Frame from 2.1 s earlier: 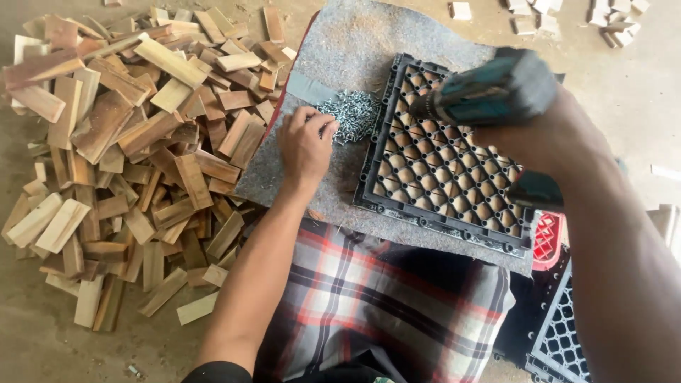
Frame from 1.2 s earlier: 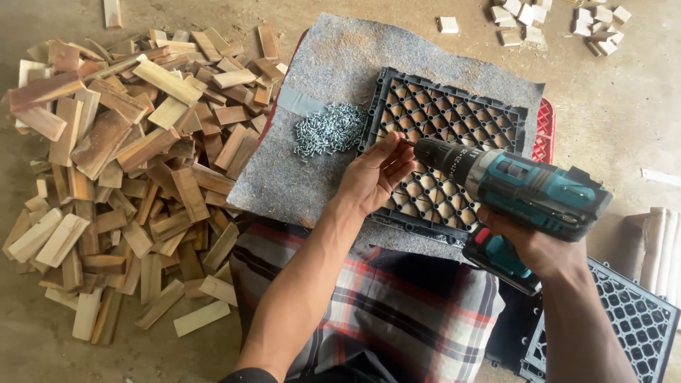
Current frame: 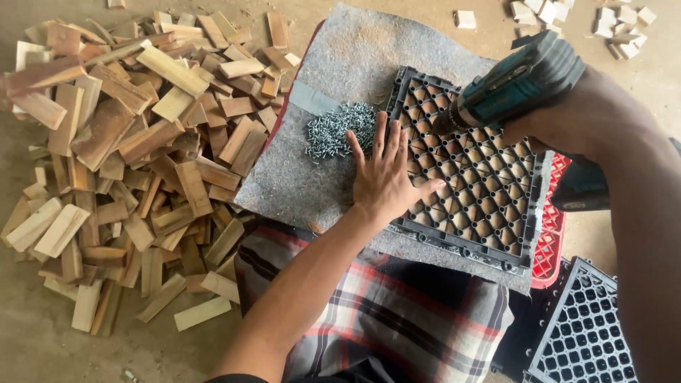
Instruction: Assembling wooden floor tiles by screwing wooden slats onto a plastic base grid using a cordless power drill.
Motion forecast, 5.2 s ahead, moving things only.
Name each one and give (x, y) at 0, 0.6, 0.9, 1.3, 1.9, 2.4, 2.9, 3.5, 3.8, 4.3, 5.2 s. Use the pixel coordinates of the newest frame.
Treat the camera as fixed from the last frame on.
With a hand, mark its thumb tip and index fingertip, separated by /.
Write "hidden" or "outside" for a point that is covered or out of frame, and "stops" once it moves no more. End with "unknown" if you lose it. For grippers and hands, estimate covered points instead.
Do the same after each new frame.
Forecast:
teal cordless power drill: (513, 83) (484, 76) (459, 98) (548, 153) (578, 220) (606, 171) (567, 88) (530, 78) (526, 91) (621, 173) (600, 241)
small silver screw: hidden hidden hidden hidden (443, 145) (470, 145) (465, 135) hidden hidden hidden hidden
left hand: (446, 186)/(403, 128) (380, 137)/(361, 121) (332, 132)/(328, 131) (332, 115)/(329, 118) (433, 138)/(440, 144) (442, 149)/(432, 131) (470, 185)/(437, 129) (420, 135)/(409, 117) (335, 125)/(324, 120) (337, 128)/(329, 122) (458, 148)/(464, 153)
right hand: (506, 141)/(516, 131) (495, 125)/(490, 122) (468, 145)/(462, 118) (525, 192)/(523, 146) (519, 236)/(544, 201) (565, 205)/(598, 147) (547, 145)/(553, 122) (532, 130)/(533, 120) (527, 147)/(528, 133) (571, 206)/(594, 162) (568, 283)/(566, 213)

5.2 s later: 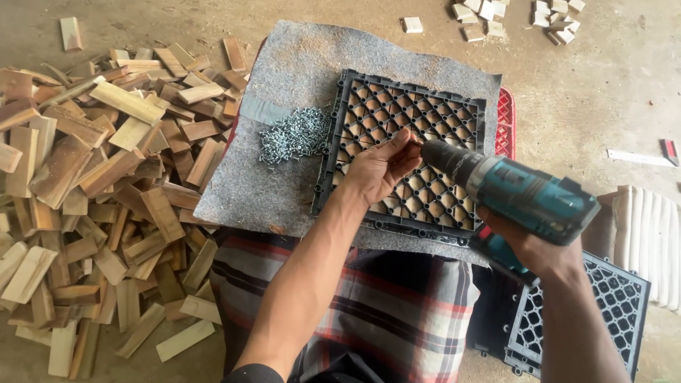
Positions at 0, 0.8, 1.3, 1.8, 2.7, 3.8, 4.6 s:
teal cordless power drill: (527, 198) (520, 103) (505, 82) (524, 119) (526, 169) (475, 37) (478, 66)
small silver screw: (413, 141) (429, 141) (427, 135) (418, 124) (413, 135) hidden hidden
left hand: (404, 136)/(411, 140) (413, 139)/(418, 125) (419, 140)/(417, 133) (408, 127)/(413, 123) (403, 130)/(418, 141) (443, 169)/(398, 121) (298, 130)/(280, 119)
right hand: (505, 241)/(498, 178) (510, 148)/(513, 140) (504, 128)/(507, 122) (504, 163)/(522, 102) (504, 181)/(510, 147) (484, 84)/(487, 78) (472, 118)/(480, 98)

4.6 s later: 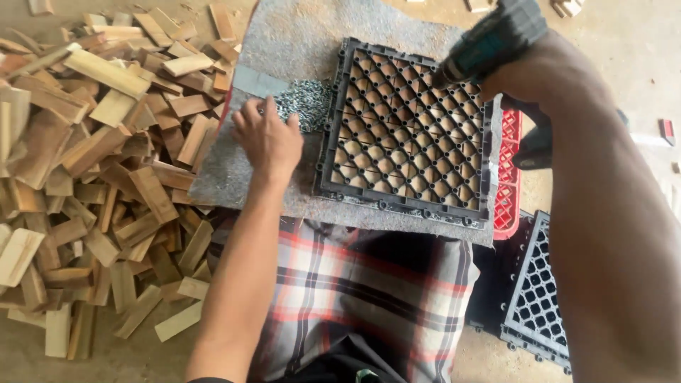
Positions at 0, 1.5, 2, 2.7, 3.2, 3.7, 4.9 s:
teal cordless power drill: (492, 43) (547, 223) (589, 126) (586, 108) (578, 117) (581, 129) (581, 140)
small silver screw: hidden (443, 140) (465, 146) (467, 148) (465, 150) (472, 145) (456, 154)
left hand: (297, 113)/(277, 101) (435, 132)/(440, 140) (468, 179)/(429, 116) (472, 162)/(429, 121) (467, 158)/(455, 116) (462, 162)/(460, 137) (464, 161)/(451, 150)
right hand: (483, 100)/(492, 78) (530, 236)/(545, 177) (563, 174)/(569, 145) (562, 162)/(565, 148) (557, 167)/(564, 158) (560, 174)/(569, 131) (554, 186)/(569, 127)

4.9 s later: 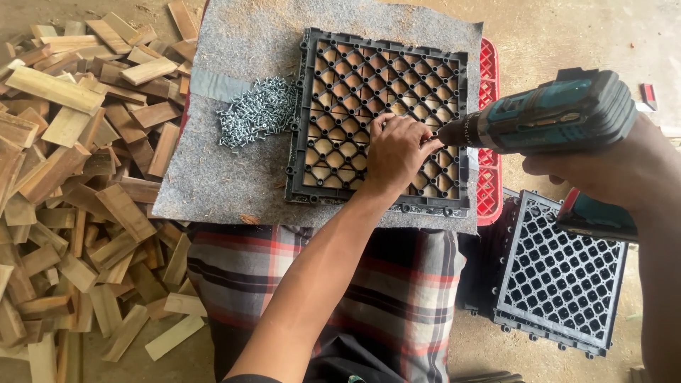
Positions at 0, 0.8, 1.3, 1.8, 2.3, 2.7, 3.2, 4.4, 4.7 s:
teal cordless power drill: (553, 115) (545, 87) (521, 70) (505, 69) (493, 92) (549, 110) (531, 168) (530, 101) (503, 112)
small silver screw: hidden hidden hidden hidden hidden hidden (358, 122) (408, 130) (406, 133)
left hand: (440, 145)/(425, 134) (459, 164)/(417, 100) (458, 162)/(417, 102) (437, 153)/(416, 108) (232, 126)/(228, 125) (229, 113)/(221, 113) (338, 124)/(343, 121) (398, 134)/(389, 100) (370, 130)/(382, 122)
right hand: (529, 166)/(541, 102) (538, 143)/(540, 70) (518, 127)/(518, 117) (515, 123)/(519, 116) (517, 141)/(512, 136) (530, 165)/(541, 114) (485, 204)/(498, 146) (513, 158)/(527, 86) (485, 165)/(494, 106)

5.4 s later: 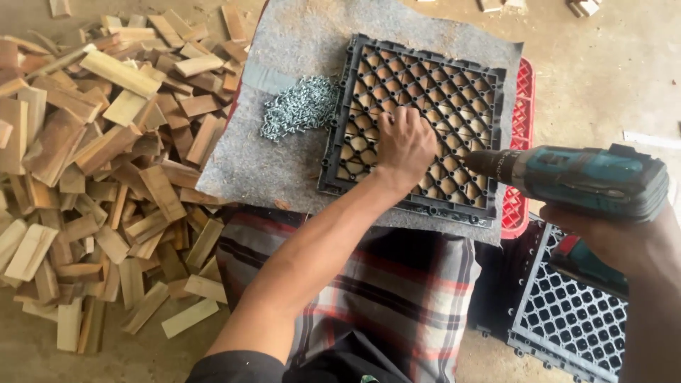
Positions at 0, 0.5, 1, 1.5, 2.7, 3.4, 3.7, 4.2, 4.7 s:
teal cordless power drill: (585, 181) (588, 201) (573, 212) (590, 114) (534, 83) (577, 165) (548, 173) (537, 152) (515, 95)
small silver screw: (438, 140) (434, 144) (438, 145) (455, 131) hidden hidden hidden hidden hidden
left hand: (424, 130)/(417, 132) (418, 142)/(425, 135) (424, 142)/(433, 143) (453, 159)/(424, 95) (299, 105)/(275, 91) (388, 115)/(391, 116) (396, 117)/(405, 120) (380, 110)/(390, 128) (422, 162)/(383, 103)
right hand: (547, 210)/(577, 154) (537, 223)/(557, 182) (570, 256)/(564, 179) (560, 165)/(579, 110) (532, 134)/(527, 118) (524, 191)/(537, 154) (496, 198)/(522, 152) (523, 176)/(520, 129) (506, 149)/(506, 129)

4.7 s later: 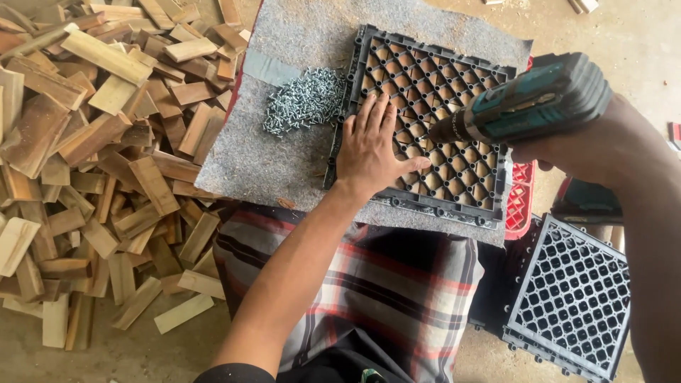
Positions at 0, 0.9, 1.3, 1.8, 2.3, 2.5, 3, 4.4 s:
teal cordless power drill: (534, 102) (480, 104) (541, 158) (533, 211) (539, 249) (570, 188) (521, 145) (635, 265)
small silver screw: hidden hidden hidden (405, 138) (417, 162) (427, 157) (416, 164) hidden
left hand: (430, 165)/(392, 104) (297, 101)/(293, 104) (342, 110)/(336, 93) (393, 138)/(400, 136) (407, 159)/(421, 163) (399, 144)/(404, 137) (431, 202)/(406, 129) (403, 221)/(409, 149)
right hand: (523, 158)/(522, 137) (499, 143)/(495, 131) (493, 181)/(497, 141) (489, 227)/(507, 188) (520, 250)/(526, 198) (543, 217)/(548, 167) (513, 197)/(518, 149) (577, 281)/(616, 244)

